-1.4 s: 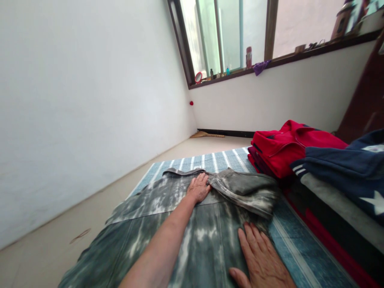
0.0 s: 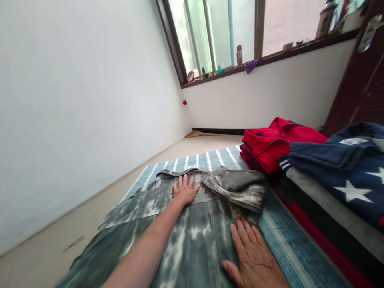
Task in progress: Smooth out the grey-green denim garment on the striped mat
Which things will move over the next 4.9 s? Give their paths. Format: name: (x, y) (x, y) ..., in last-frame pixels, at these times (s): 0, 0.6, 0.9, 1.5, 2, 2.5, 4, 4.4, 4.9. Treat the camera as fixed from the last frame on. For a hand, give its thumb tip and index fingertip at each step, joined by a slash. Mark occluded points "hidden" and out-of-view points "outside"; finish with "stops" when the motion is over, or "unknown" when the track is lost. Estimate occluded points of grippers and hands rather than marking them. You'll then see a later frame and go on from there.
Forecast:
left hand: (199, 184)/(192, 178) (203, 183)/(200, 176) stops

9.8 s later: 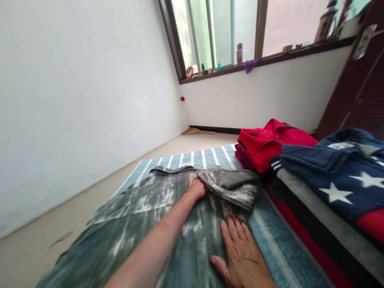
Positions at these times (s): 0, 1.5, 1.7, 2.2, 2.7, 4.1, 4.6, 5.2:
grey-green denim garment: (172, 227) (172, 228) (172, 228) (172, 228) (172, 229) (173, 235) stops

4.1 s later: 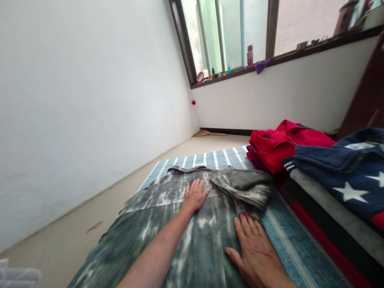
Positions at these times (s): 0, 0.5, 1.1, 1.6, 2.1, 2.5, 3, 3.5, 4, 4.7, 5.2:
left hand: (208, 189)/(202, 182) (209, 188)/(203, 182) (189, 190)/(182, 185) (185, 189)/(181, 185) (182, 190)/(172, 188) (182, 190)/(173, 188) unknown

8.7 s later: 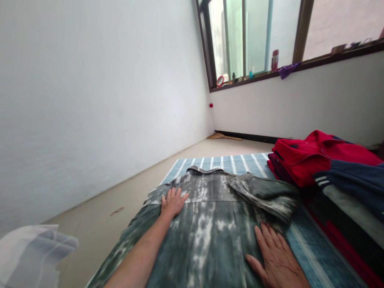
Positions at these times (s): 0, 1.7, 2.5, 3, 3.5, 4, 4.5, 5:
grey-green denim garment: (208, 230) (196, 233) (194, 228) stops
left hand: (186, 194)/(180, 189) (187, 198)/(181, 193) (188, 199)/(182, 194) (188, 199)/(182, 194) (188, 199)/(181, 193) (188, 199)/(181, 194) (188, 199)/(182, 194) (186, 202)/(183, 193)
right hand: (247, 256)/(255, 231) (233, 241)/(232, 221) (173, 181)/(178, 184) (172, 187)/(176, 184) (171, 184)/(175, 182) (166, 188)/(169, 186) (168, 188)/(170, 188) (163, 187)/(168, 186)

